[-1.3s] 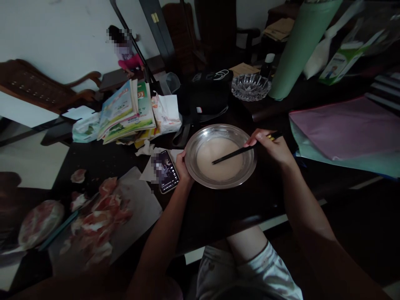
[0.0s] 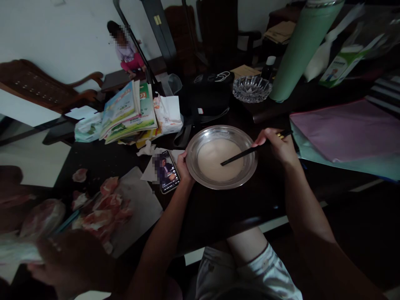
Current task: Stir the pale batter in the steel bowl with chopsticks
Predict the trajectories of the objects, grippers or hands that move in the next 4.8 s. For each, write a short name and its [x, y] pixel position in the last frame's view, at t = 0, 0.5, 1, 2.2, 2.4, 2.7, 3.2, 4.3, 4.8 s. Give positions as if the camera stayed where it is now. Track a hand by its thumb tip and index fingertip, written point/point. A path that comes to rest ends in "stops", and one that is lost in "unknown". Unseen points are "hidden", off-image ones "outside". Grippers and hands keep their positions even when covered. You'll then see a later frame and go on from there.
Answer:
pair of black chopsticks: [256, 148] [247, 146] [257, 146] [247, 149] [257, 146] [256, 145] [250, 151] [248, 151] [252, 144]

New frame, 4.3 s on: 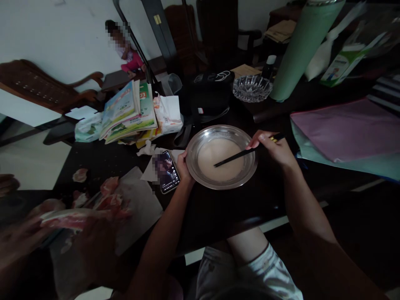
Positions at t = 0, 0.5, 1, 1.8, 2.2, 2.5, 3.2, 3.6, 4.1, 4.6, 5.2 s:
pair of black chopsticks: [249, 151] [252, 144] [259, 147] [250, 151] [250, 151] [255, 149] [258, 148] [255, 150] [249, 150] [258, 145] [248, 149]

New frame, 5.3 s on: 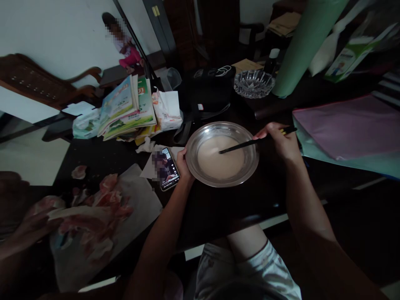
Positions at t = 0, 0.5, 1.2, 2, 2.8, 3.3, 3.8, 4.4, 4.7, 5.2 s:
pair of black chopsticks: [257, 141] [263, 145] [264, 139] [252, 142] [261, 141] [255, 149] [251, 143] [253, 148] [261, 145] [250, 145]
right hand: [267, 124]/[260, 140] [270, 124]/[263, 141] [273, 120]/[265, 137] [263, 128]/[257, 140] [269, 124]/[262, 140] [264, 128]/[258, 143] [263, 128]/[257, 141] [263, 128]/[257, 143] [266, 125]/[260, 142] [261, 130]/[255, 142]

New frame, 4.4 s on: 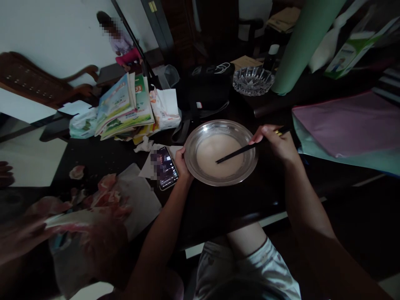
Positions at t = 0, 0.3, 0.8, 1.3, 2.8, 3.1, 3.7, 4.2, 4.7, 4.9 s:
pair of black chopsticks: [252, 146] [260, 143] [249, 144] [259, 140] [259, 144] [260, 142] [249, 142] [259, 141] [251, 146] [254, 140]

